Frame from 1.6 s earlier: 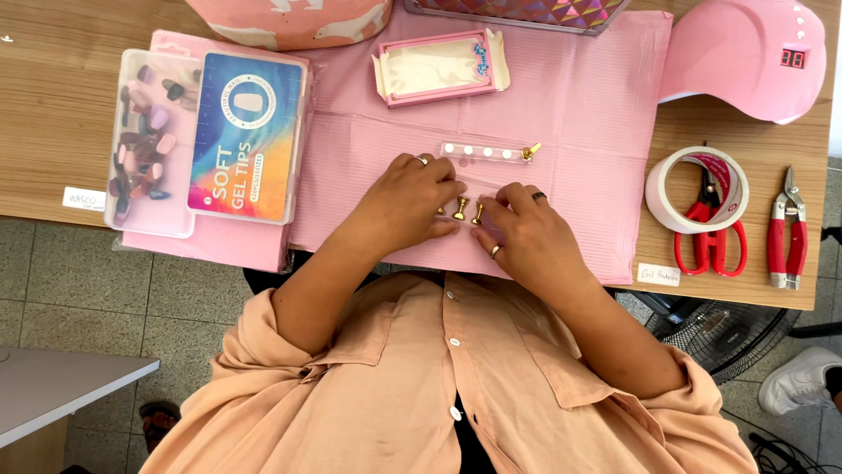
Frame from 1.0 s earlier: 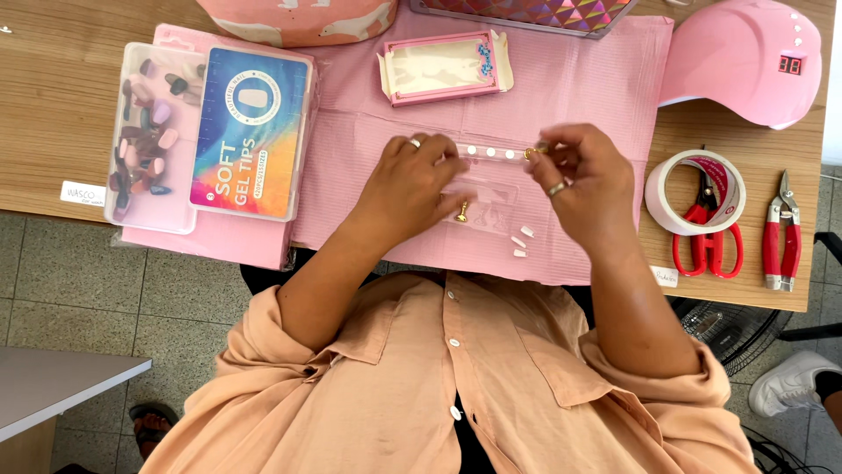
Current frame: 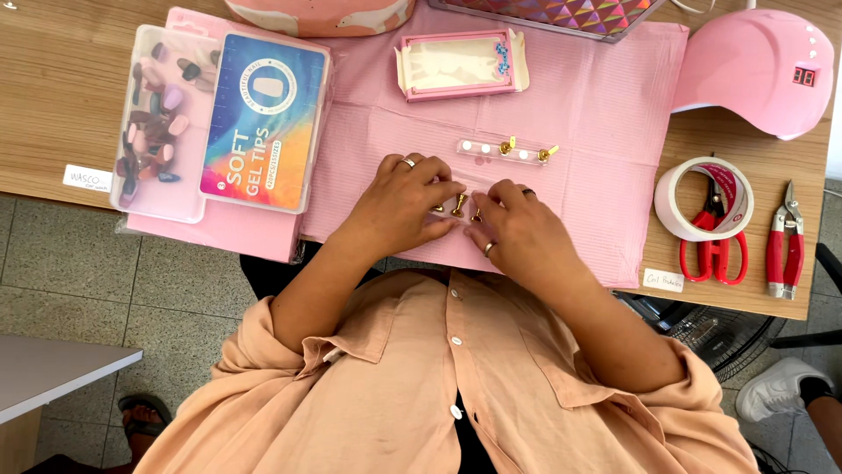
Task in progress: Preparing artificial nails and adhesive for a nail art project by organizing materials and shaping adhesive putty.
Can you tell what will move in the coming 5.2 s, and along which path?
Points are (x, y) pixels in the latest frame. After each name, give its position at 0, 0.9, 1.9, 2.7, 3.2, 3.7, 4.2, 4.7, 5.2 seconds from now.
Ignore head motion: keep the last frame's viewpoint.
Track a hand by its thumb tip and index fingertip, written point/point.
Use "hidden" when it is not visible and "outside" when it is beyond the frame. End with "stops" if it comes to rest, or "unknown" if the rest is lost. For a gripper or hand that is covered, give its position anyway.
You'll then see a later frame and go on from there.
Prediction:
pink window box: (459, 65) (459, 65) (488, 43) (432, 230) (445, 244) (441, 229) (437, 225) (479, 195) (493, 290)
clear plastic tray: (464, 211) (479, 207) (483, 204) (533, 240) (509, 259) hidden hidden hidden hidden
clear acrylic nail stand base: (504, 151) (467, 146) (509, 153) stops
gold nail tip holder: (476, 215) (473, 136) stops
gold nail tip holder: (459, 204) (459, 204) (458, 204) (509, 234) (462, 255) (412, 234) (404, 230) (457, 237) (498, 313)
gold nail tip holder: (438, 208) (438, 208) (442, 202) (492, 227) (443, 253) (396, 241) (420, 247) (446, 254) (500, 336)
left hand: (450, 224)/(456, 193) (451, 156)/(453, 135) (453, 93)/outside (406, 264)/(415, 202) (418, 274)/(435, 212) (417, 266)/(427, 202) (416, 260)/(427, 198) (486, 256)/(445, 170) (466, 244)/(470, 227)
right hand: (471, 230)/(478, 201) (481, 140)/(475, 136) (500, 238)/(505, 190) (542, 268)/(563, 221) (501, 280)/(505, 233) (472, 277)/(493, 234) (479, 263)/(482, 195) (497, 204)/(517, 167) (514, 257)/(531, 232)

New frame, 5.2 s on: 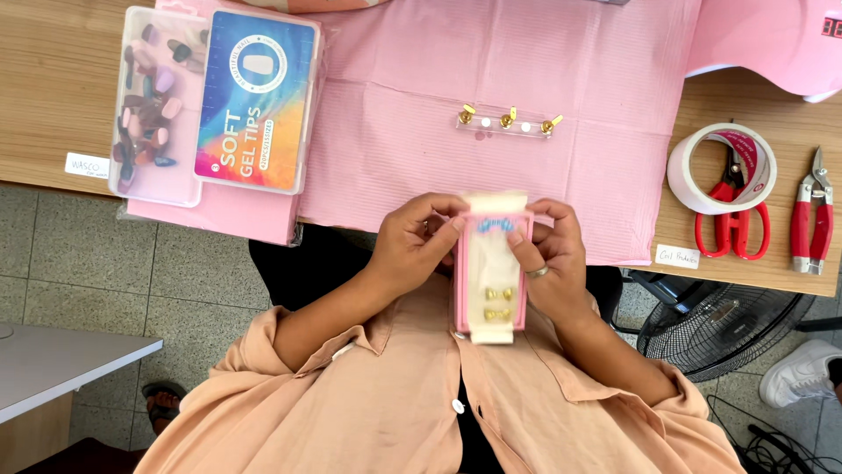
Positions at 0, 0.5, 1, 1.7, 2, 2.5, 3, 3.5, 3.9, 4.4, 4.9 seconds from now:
pink window box: (492, 270) (494, 291) (492, 295) (489, 306) (494, 299) (497, 265) (450, 158) outside outside stops
gold nail tip holder: (497, 294) (499, 318) (494, 323) (493, 332) (496, 322) (502, 286) (454, 184) hidden hidden hidden hidden
gold nail tip holder: (497, 315) (493, 337) (490, 341) (490, 350) (492, 339) (499, 308) (455, 213) hidden hidden hidden hidden
left hand: (462, 222)/(466, 205) (478, 232)/(483, 222) (476, 238)/(481, 226) (478, 259)/(480, 250) (479, 270)/(483, 230) (468, 272)/(471, 228) (409, 200)/(384, 120) outside outside (456, 151)/(452, 107) (464, 123)/(467, 104)
right hand: (513, 235)/(531, 209) (544, 232)/(536, 222) (534, 247)/(529, 240) (521, 266)/(522, 258) (526, 267)/(531, 240) (526, 265)/(540, 229) (479, 152)/(492, 110) outside outside (565, 164)/(574, 135) (552, 129)/(561, 117)

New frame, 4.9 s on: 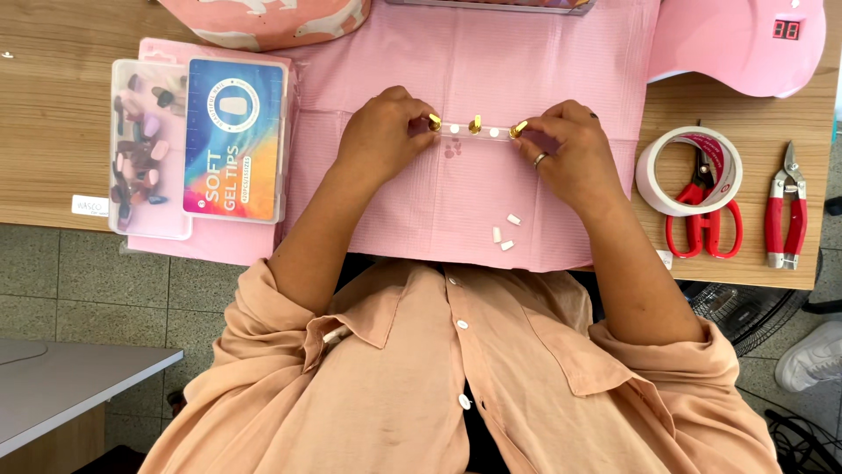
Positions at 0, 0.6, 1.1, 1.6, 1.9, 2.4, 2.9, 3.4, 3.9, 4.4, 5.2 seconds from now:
white artificial nail tip: (513, 219) (513, 219) (506, 225) (489, 206) (490, 209) (465, 199) stops
white artificial nail tip: (497, 234) (497, 234) (477, 220) (437, 188) hidden hidden hidden hidden (442, 188) stops
white artificial nail tip: (507, 245) (507, 245) (507, 245) (507, 245) (504, 246) (486, 199) (482, 207) stops
left hand: (430, 139)/(432, 121) (467, 222)/(472, 205) (476, 231)/(474, 215) (437, 199)/(439, 178) (489, 222)/(494, 198) (464, 209)/(465, 189) (463, 212)/(465, 194) (463, 203)/(465, 187) outside outside outside
right hand: (517, 138)/(525, 126) (520, 219)/(524, 206) (512, 226)/(513, 220) (509, 212)/(503, 200) (508, 249)/(507, 241) (494, 200)/(492, 194) (496, 205)/(495, 196) (496, 205)/(496, 189) outside outside outside

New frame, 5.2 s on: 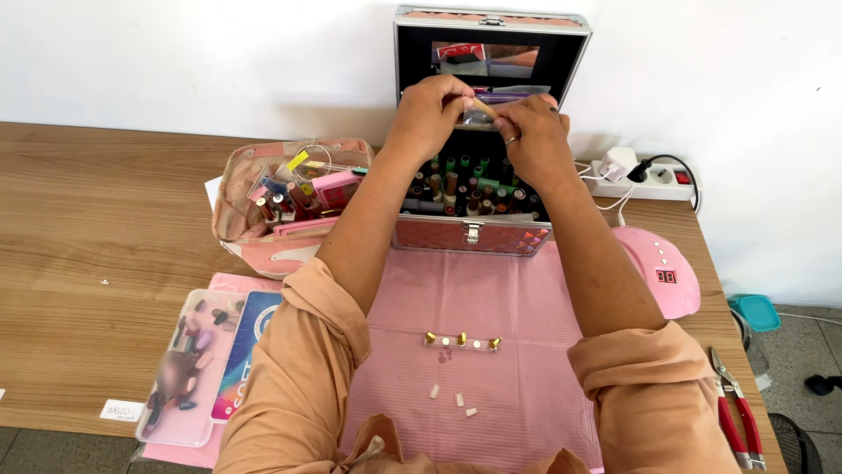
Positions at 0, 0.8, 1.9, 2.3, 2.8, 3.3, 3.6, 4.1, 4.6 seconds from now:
wooden dotting tool: (484, 109) (474, 302) (480, 309) stops
clear plastic tool sleeve: (476, 113) (496, 110) (486, 101) (484, 102) (489, 103) (490, 106) (491, 102) (492, 113) (493, 112)
left hand: (470, 99)/(475, 100) (458, 122)/(458, 130) (462, 103)/(456, 119) (461, 114)/(459, 117) (465, 123)/(462, 123) (460, 122)/(465, 121) (459, 123)/(460, 91) (462, 125)/(464, 113) (461, 124)/(464, 111)
right hand: (500, 122)/(491, 113) (485, 301)/(484, 303) (509, 157)/(527, 154) (503, 161)/(520, 136) (520, 137)/(534, 154) (545, 124)/(539, 126) (554, 113)/(549, 113) (511, 132)/(537, 129) (543, 145)/(535, 136)

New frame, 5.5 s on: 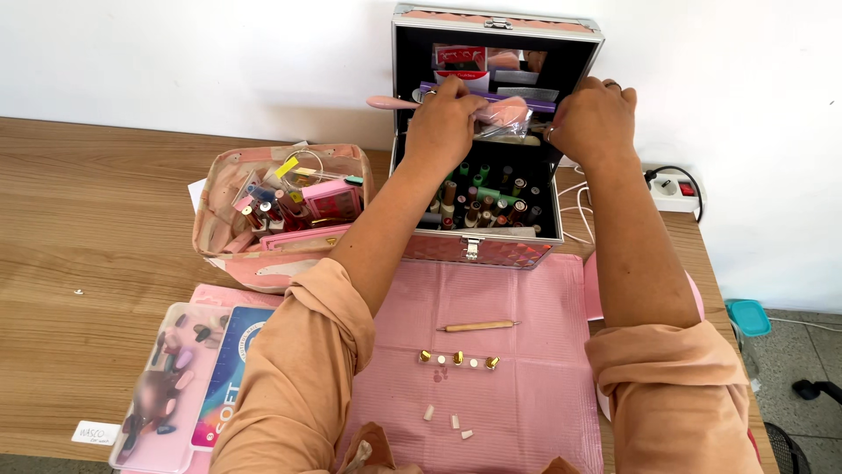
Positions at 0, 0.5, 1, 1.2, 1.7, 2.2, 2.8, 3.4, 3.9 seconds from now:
white artificial nail tip: (429, 412) (429, 412) (429, 412) (429, 412) (429, 412) (429, 412) (430, 416) (440, 436) (449, 454)
thin wooden stick: hidden hidden hidden hidden (565, 119) (520, 249) (477, 434) (478, 425) (472, 451)
right hand: (561, 130)/(555, 126) (555, 130)/(542, 135) (562, 129)/(554, 130) (563, 129)/(556, 131) (604, 108)/(601, 113) (569, 236)/(566, 243) (504, 427)/(504, 427) (506, 424)/(509, 426) outside/(454, 455)

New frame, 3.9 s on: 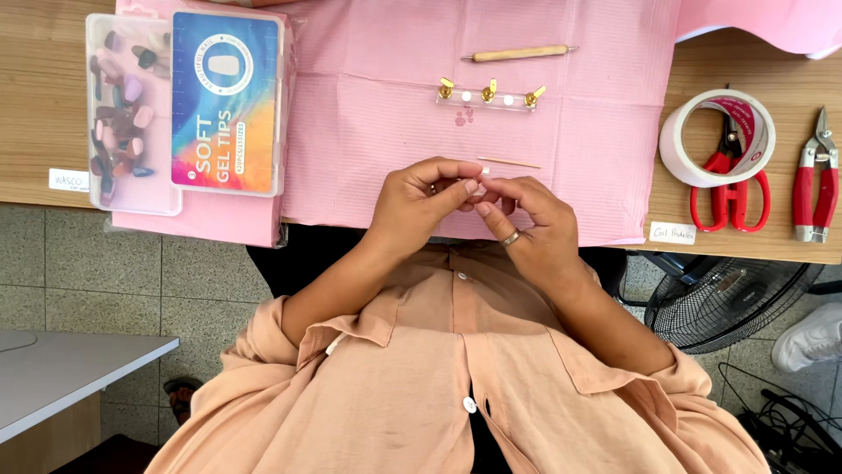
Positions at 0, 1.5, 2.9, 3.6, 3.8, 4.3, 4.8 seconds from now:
white artificial nail tip: (474, 188) (497, 254) (505, 280) (500, 272) (495, 268) (488, 263) (481, 262)
left hand: (474, 187)/(480, 173) (487, 254)/(493, 250) (490, 284)/(496, 277) (490, 262)/(493, 263) (483, 260)/(484, 262) (474, 249)/(479, 256) (470, 246)/(466, 255)
right hand: (476, 205)/(481, 184) (490, 271)/(495, 236) (507, 296)/(504, 260) (500, 287)/(496, 250) (494, 282)/(494, 247) (486, 275)/(486, 240) (478, 276)/(478, 242)

